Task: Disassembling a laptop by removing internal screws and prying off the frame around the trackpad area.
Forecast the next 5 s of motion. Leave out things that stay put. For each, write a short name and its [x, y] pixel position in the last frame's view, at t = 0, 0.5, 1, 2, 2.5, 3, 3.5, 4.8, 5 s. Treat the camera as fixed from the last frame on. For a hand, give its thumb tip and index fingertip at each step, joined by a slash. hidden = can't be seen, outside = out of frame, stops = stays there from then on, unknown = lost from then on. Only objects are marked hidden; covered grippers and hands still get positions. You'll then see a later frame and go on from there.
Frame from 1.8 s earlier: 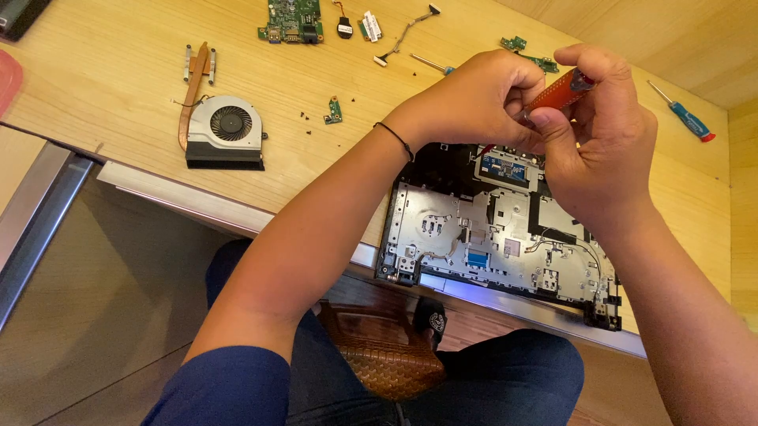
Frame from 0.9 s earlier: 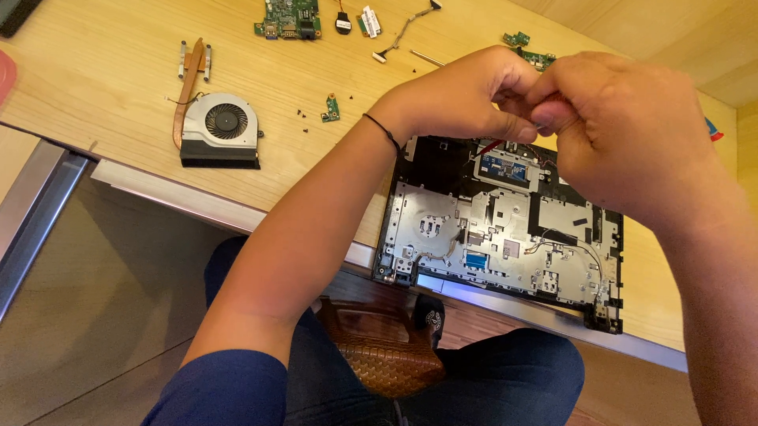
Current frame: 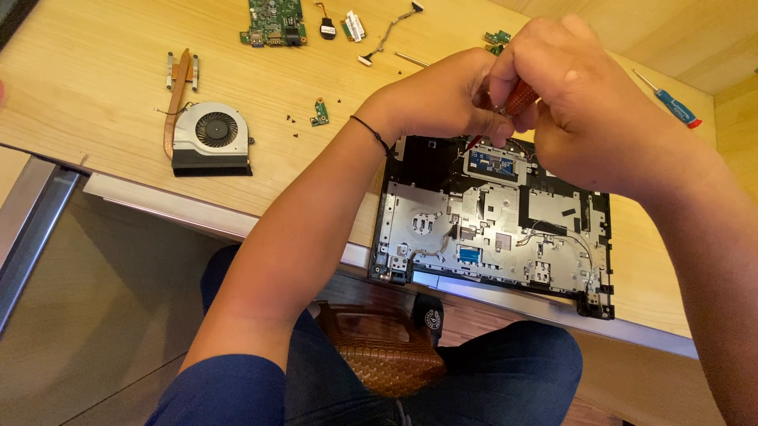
large red screwdriver: [503, 110] [513, 102] [509, 118] [599, 138] [668, 190] [665, 199] [567, 163] [679, 171] [696, 204]
left hand: [511, 142]/[508, 132] [510, 149]/[503, 115] [513, 143]/[509, 128] [453, 137]/[467, 143] [450, 146]/[449, 151] [453, 152]/[448, 155] [440, 134]/[459, 154] [455, 135]/[460, 147] [460, 135]/[461, 145]
right hand: [559, 113]/[507, 104] [502, 102]/[527, 89] [563, 117]/[504, 111] [622, 128]/[626, 125] [702, 189]/[705, 198] [694, 205]/[697, 213] [600, 180]/[590, 163] [703, 189]/[712, 176] [713, 225]/[729, 214]

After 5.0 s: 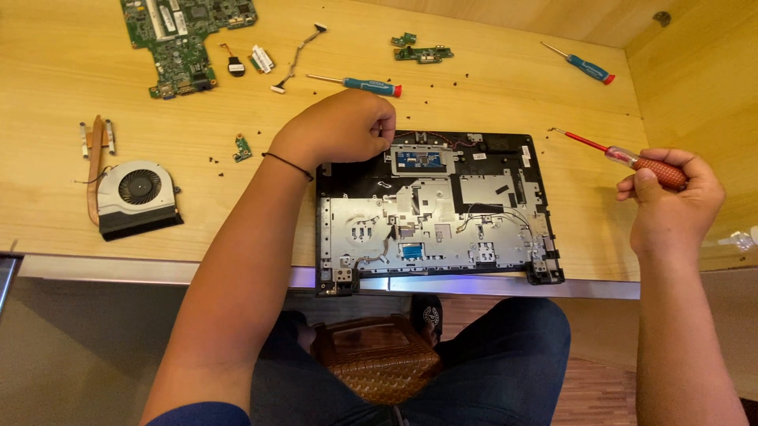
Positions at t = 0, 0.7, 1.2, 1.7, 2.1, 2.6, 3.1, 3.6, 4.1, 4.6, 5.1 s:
large red screwdriver: [621, 155] [612, 180] [602, 151] [594, 136] [594, 137] [595, 138] [593, 139] [594, 139] [593, 139] [606, 140] [625, 137]
metal trackpad frame: [422, 160] [422, 160] [422, 160] [422, 159] [428, 158] [412, 116] [346, 56] [350, 50] stops
left hand: [379, 139]/[383, 149] [385, 157]/[384, 147] [387, 158]/[393, 147] [403, 178]/[395, 151] [408, 149]/[412, 140] [388, 97]/[398, 93] [332, 45]/[337, 38] [339, 47]/[338, 33] [334, 44]/[330, 21] [348, 50]/[352, 29] [344, 150]/[347, 139]
right hand: [640, 172]/[650, 159] [637, 185]/[634, 189] [608, 164]/[615, 160] [598, 155]/[607, 148] [598, 156]/[607, 150] [599, 155]/[608, 150] [599, 155]/[607, 151] [603, 156]/[609, 152] [602, 157]/[607, 151] [614, 153]/[625, 147] [640, 142]/[654, 143]

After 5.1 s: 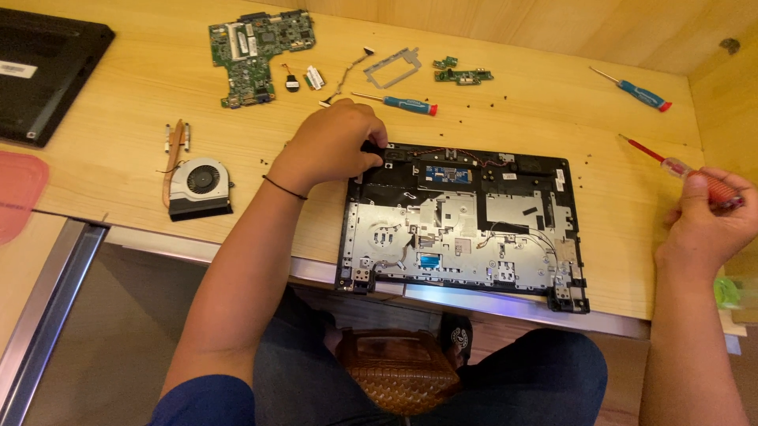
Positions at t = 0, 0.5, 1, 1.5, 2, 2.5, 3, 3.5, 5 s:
large red screwdriver: [676, 168] [677, 176] [674, 110] [680, 114] [693, 116] [692, 115] [683, 121] [692, 124] [695, 114]
left hand: [375, 161]/[379, 151] [378, 157]/[387, 150] [378, 154]/[391, 143] [454, 165]/[467, 151] [536, 178]/[540, 160] [533, 177]/[537, 162] [533, 177]/[538, 162] [532, 177]/[536, 162] [626, 154]/[599, 133]
right hand: [694, 175]/[709, 178] [751, 161]/[745, 156] [689, 77]/[693, 63] [664, 83]/[673, 66] [661, 94]/[663, 77] [666, 94]/[667, 78] [645, 91]/[656, 81] [655, 106]/[653, 90] [654, 115]/[639, 90]

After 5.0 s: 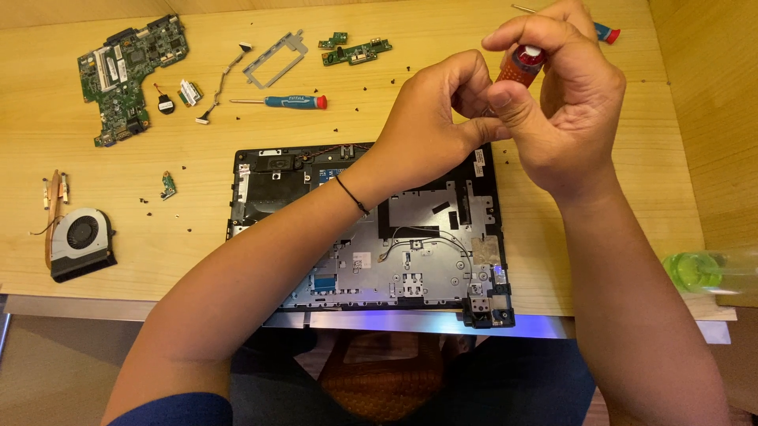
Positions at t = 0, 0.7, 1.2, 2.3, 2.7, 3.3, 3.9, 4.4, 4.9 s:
large red screwdriver: [512, 83] [522, 87] [556, 61] [500, 58] stops
small blue screwdriver with red cap: [596, 30] [596, 30] [596, 30] [625, 9] [486, 93] [480, 102] [487, 100] [597, 25] hidden
small blue screwdriver with red cap: [283, 102] [283, 102] [283, 102] [283, 102] [283, 102] [283, 102] [283, 102] [291, 99] [368, 102]
left hand: [518, 128]/[472, 108] [405, 154]/[414, 151] [398, 147]/[408, 149] [402, 159]/[420, 143] [403, 161]/[419, 145] [402, 160]/[419, 143] [400, 160]/[416, 146] [292, 109]/[293, 95] [359, 114]/[397, 82]
right hand: [496, 83]/[491, 44] [548, 36]/[595, 7] [560, 51]/[611, 40] [654, 5]/outside [524, 52]/[531, 54] [512, 66]/[526, 65] [514, 62]/[529, 58] [628, 21]/[647, 16] [520, 61]/[520, 35]

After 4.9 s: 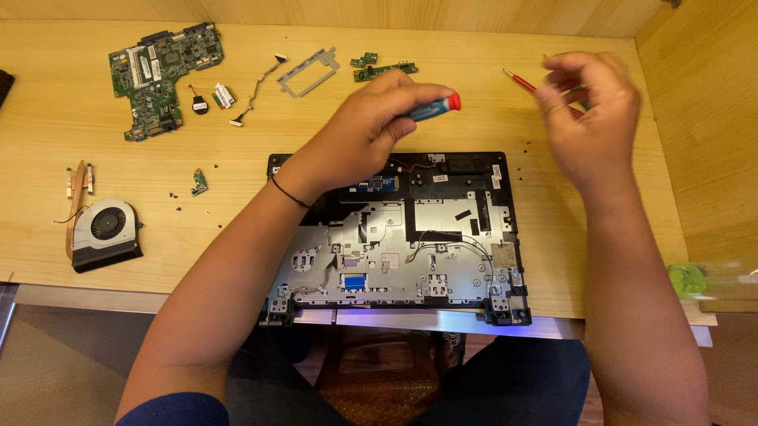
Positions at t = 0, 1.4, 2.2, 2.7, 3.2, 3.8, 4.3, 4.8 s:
small blue screwdriver with red cap: [420, 112] [534, 135] [517, 132] [520, 129] [496, 135] [512, 125] [597, 110] [575, 93]
left hand: [407, 123]/[449, 97] [427, 185]/[458, 165] [426, 186]/[451, 157] [428, 187]/[451, 159] [425, 187]/[453, 158] [421, 184]/[436, 160] [406, 155]/[399, 159] [399, 130]/[402, 135]
right hand: [544, 88]/[547, 67] [551, 128]/[555, 121] [546, 129]/[522, 142] [516, 133]/[520, 131] [506, 126]/[507, 132] [505, 128]/[522, 128] [631, 97]/[617, 105] [594, 95]/[587, 78]

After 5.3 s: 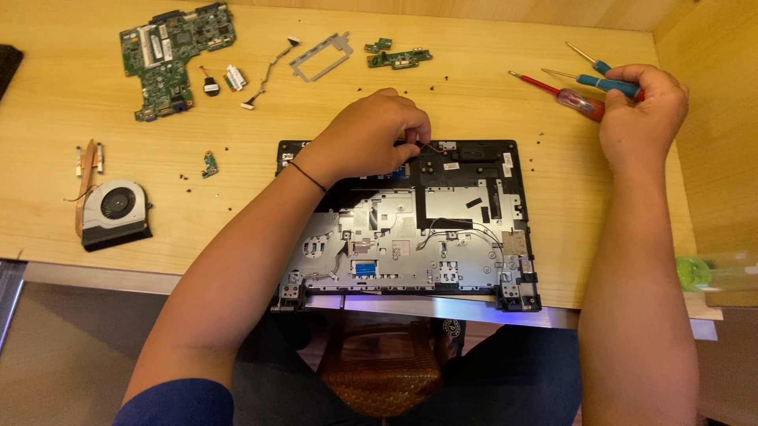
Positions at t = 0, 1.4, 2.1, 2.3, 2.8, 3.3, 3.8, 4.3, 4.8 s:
large red screwdriver: [571, 99] [583, 88] [580, 79] [577, 82] [573, 88] [572, 86] [559, 74] [525, 97] [520, 99]
small blue screwdriver with red cap: [599, 83] [557, 89] stops
metal trackpad frame: [321, 57] [325, 60] [378, 174] [379, 173] [389, 172] [386, 173] stops
left hand: [413, 150]/[420, 147] [316, 80]/[313, 48] [355, 190]/[368, 169] [357, 189]/[376, 167] [368, 194]/[378, 184] [372, 193]/[385, 167] [372, 196]/[382, 166] [367, 193]/[375, 167] [340, 158]/[360, 152]
right hand: [616, 99]/[607, 76] [593, 99]/[606, 94] [592, 94]/[605, 87] [590, 96]/[602, 88] [588, 95]/[603, 87] [587, 93]/[601, 88] [573, 93]/[583, 73] [532, 110]/[538, 97] [530, 112]/[536, 101]

